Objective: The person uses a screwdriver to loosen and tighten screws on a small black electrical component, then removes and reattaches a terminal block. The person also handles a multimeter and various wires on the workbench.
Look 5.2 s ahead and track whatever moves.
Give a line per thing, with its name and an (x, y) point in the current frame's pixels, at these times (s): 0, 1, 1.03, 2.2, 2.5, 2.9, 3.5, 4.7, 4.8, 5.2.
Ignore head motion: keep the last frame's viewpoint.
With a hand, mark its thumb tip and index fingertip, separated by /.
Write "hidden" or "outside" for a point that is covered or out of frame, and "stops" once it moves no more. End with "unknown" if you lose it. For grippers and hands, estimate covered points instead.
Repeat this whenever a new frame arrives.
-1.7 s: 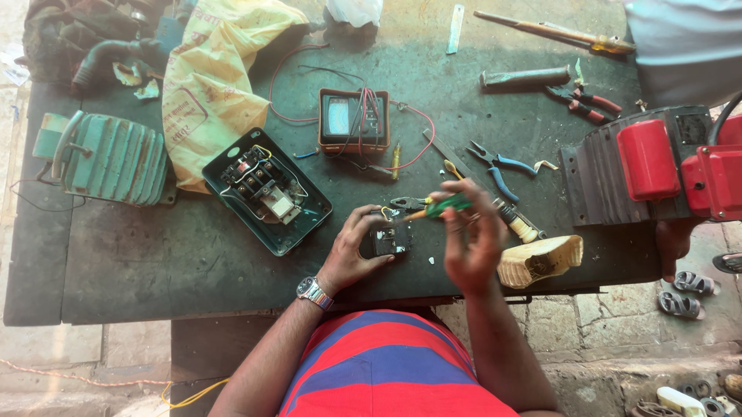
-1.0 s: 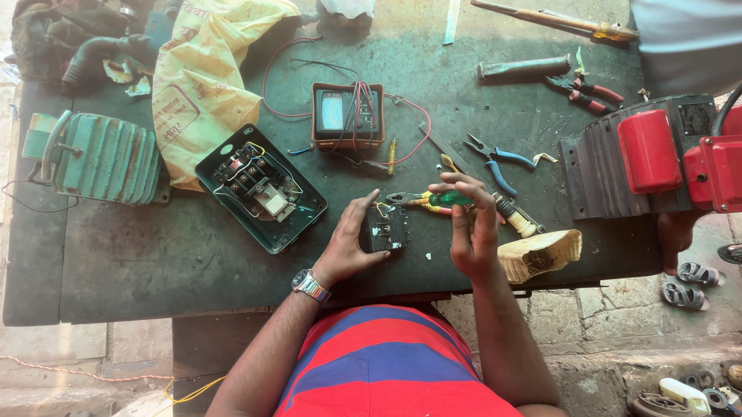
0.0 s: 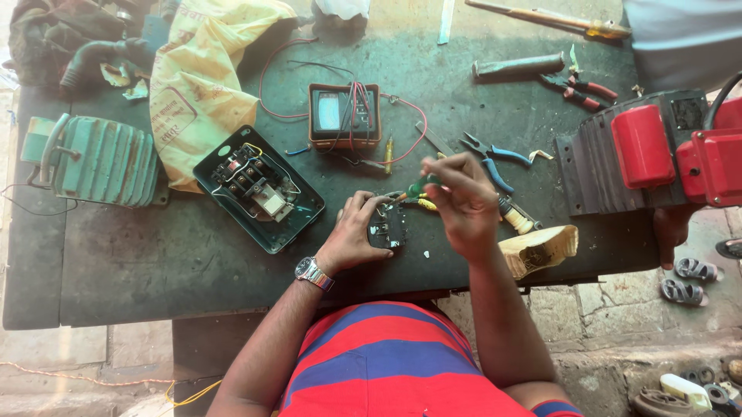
green-handled screwdriver: (414, 191) (409, 191) (410, 191) (409, 196) (411, 193) (409, 196) (421, 190) (446, 224) (446, 223) (439, 226)
left hand: (389, 257)/(387, 197) (386, 256)/(386, 202) (385, 257)/(386, 202) (385, 257)/(385, 204) (382, 258)/(382, 203) (382, 259)/(381, 205) (384, 256)/(377, 207) (402, 242)/(378, 192) stops
right hand: (426, 187)/(426, 160) (416, 191)/(425, 158) (416, 191)/(420, 160) (425, 195)/(413, 170) (425, 194)/(418, 168) (419, 204)/(412, 176) (429, 186)/(435, 158) (453, 223)/(473, 194) (454, 221)/(477, 193) (440, 228)/(460, 201)

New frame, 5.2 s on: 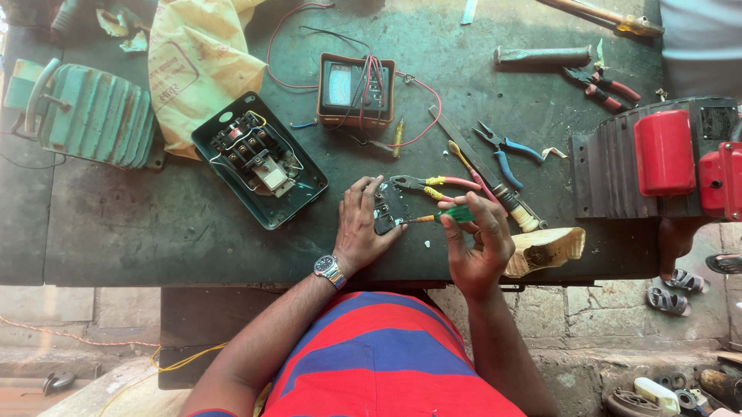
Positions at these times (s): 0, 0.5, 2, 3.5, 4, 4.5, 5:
green-handled screwdriver: (444, 215) (424, 216) (428, 224) (424, 220) (455, 214) (442, 176) (431, 165)
yellow and red handled pliers: (430, 186) (430, 186) (430, 186) (430, 186) (430, 186) (430, 186) (416, 181)
left hand: (403, 228)/(379, 173) (407, 229)/(383, 177) (391, 230)/(393, 220) (392, 228)/(393, 220) (392, 228)/(392, 222) stops
right hand: (445, 217)/(468, 191) (449, 215)/(438, 202) (437, 241)/(446, 215) (436, 238)/(447, 216) (483, 215)/(496, 196) (438, 200)/(445, 192) (405, 185)/(409, 162)

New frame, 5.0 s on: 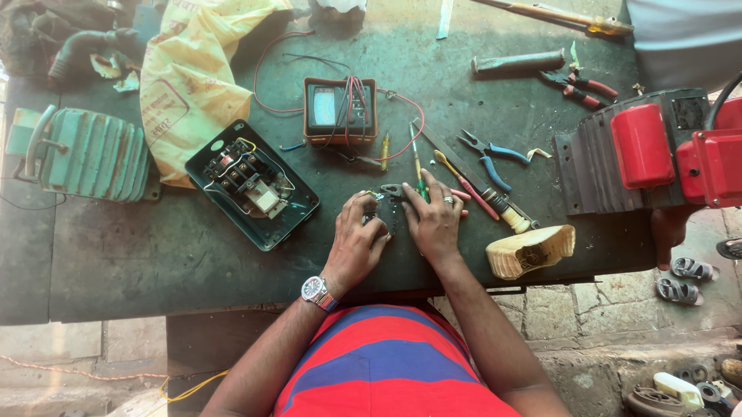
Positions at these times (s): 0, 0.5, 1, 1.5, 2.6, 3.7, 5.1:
green-handled screwdriver: (420, 176) (439, 159) (439, 168) (439, 168) (439, 168) (439, 168) (447, 184)
yellow and red handled pliers: (406, 192) (433, 174) stops
left hand: (387, 240)/(382, 233) (389, 239)/(383, 232) (360, 229)/(355, 226) (364, 231)/(359, 227) (354, 225)/(350, 220) (356, 223)/(351, 219) (377, 244)/(381, 175)
right hand: (398, 197)/(399, 174) (416, 180)/(422, 162) (375, 194)/(377, 190) (378, 191)/(378, 188) (362, 197)/(357, 183) (362, 203)/(348, 185) (464, 181)/(471, 163)

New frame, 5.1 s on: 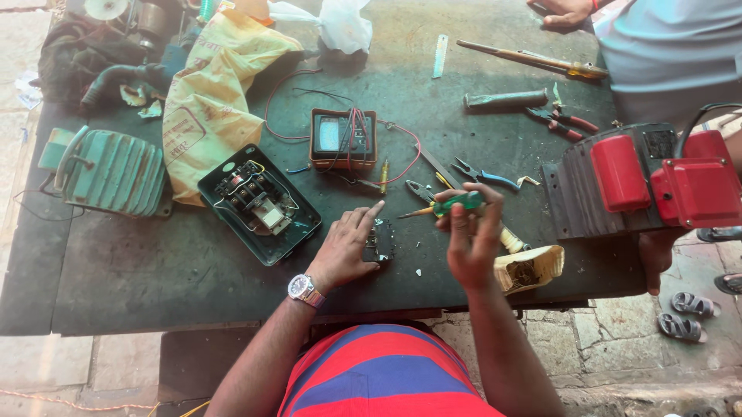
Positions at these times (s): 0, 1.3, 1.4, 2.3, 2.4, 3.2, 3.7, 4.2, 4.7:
green-handled screwdriver: (443, 207) (410, 210) (410, 209) (410, 217) (413, 213) (412, 213) (434, 209) (459, 221) (471, 231)
small black electrical relay block: (379, 242) (380, 244) (381, 245) (381, 243) (382, 243) (383, 244) (383, 245) (374, 250) (358, 235)
left hand: (376, 267)/(381, 200) (380, 269)/(381, 216) (380, 270)/(381, 217) (380, 267)/(379, 216) (379, 268)/(378, 214) (391, 239)/(378, 218) (380, 221)/(374, 219) (376, 218)/(372, 211) (409, 239)/(412, 238)
right hand: (458, 204)/(464, 187) (423, 214)/(424, 185) (424, 214)/(422, 188) (420, 225)/(428, 199) (427, 217)/(429, 195) (428, 223)/(428, 198) (452, 213)/(456, 197) (472, 225)/(480, 211) (486, 240)/(495, 227)

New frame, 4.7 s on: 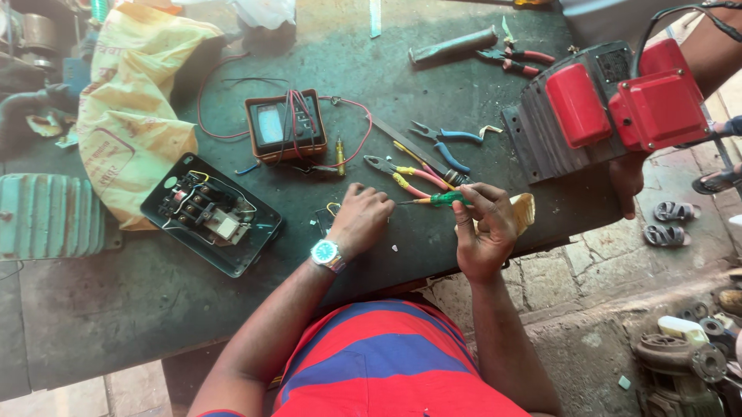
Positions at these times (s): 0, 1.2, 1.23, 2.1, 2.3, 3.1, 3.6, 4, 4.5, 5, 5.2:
green-handled screwdriver: (437, 198) (414, 218) (413, 217) (407, 224) (411, 226) (422, 224) (390, 219) (431, 237) (415, 206) (416, 216) (417, 219)
small black electrical relay block: (330, 221) (332, 233) (331, 232) (328, 234) (331, 233) (340, 233) (340, 234) (338, 232) (337, 242) stops
cream cut plastic container: (521, 213) (521, 213) (521, 213) (521, 213) (521, 213) (510, 228) stops
dark brown ribbed cover plate: hidden hidden hidden hidden hidden hidden hidden hidden (306, 208) (324, 199) (326, 199)
left hand: (383, 215)/(386, 214) (352, 253)/(328, 197) (352, 253)/(327, 196) (342, 251)/(332, 206) (343, 251)/(332, 206) (344, 256)/(334, 203) (346, 260)/(336, 208) (342, 257)/(332, 204) (304, 219)/(303, 209) (291, 200)/(339, 181) (295, 204)/(340, 182)
right hand: (455, 204)/(462, 189) (356, 235)/(354, 220) (355, 235)/(353, 219) (335, 232)/(340, 210) (337, 229)/(345, 210) (384, 216)/(393, 205) (377, 235)/(370, 193) (365, 255)/(345, 197) (379, 232)/(384, 167) (384, 237)/(381, 169) (390, 242)/(379, 170)

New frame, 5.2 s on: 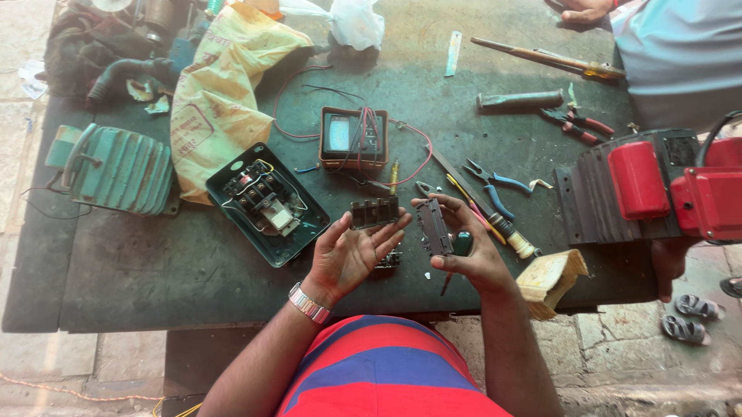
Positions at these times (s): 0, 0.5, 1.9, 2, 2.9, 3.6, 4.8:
green-handled screwdriver: (459, 250) (458, 252) (478, 236) (476, 232) (465, 191) (471, 200) (471, 200)
small black electrical relay block: (388, 257) (388, 257) (367, 248) (368, 249) (384, 226) (395, 232) (404, 246)
dark brown ribbed cover plate: (374, 212) (395, 222) hidden hidden hidden hidden hidden
black plastic relay cover: (434, 228) (430, 230) (435, 175) (437, 176) stops
left hand: (347, 210)/(389, 199) (394, 254)/(387, 202) (371, 269)/(353, 217) (368, 272)/(355, 220) (392, 255)/(371, 190) (408, 259)/(378, 189) (424, 283)/(386, 207)
right hand: (430, 267)/(431, 196) (431, 269)/(429, 200) (415, 188)/(454, 149) (424, 172)/(452, 156) (453, 225)/(452, 214) (418, 234)/(434, 226) (446, 275)/(423, 199)

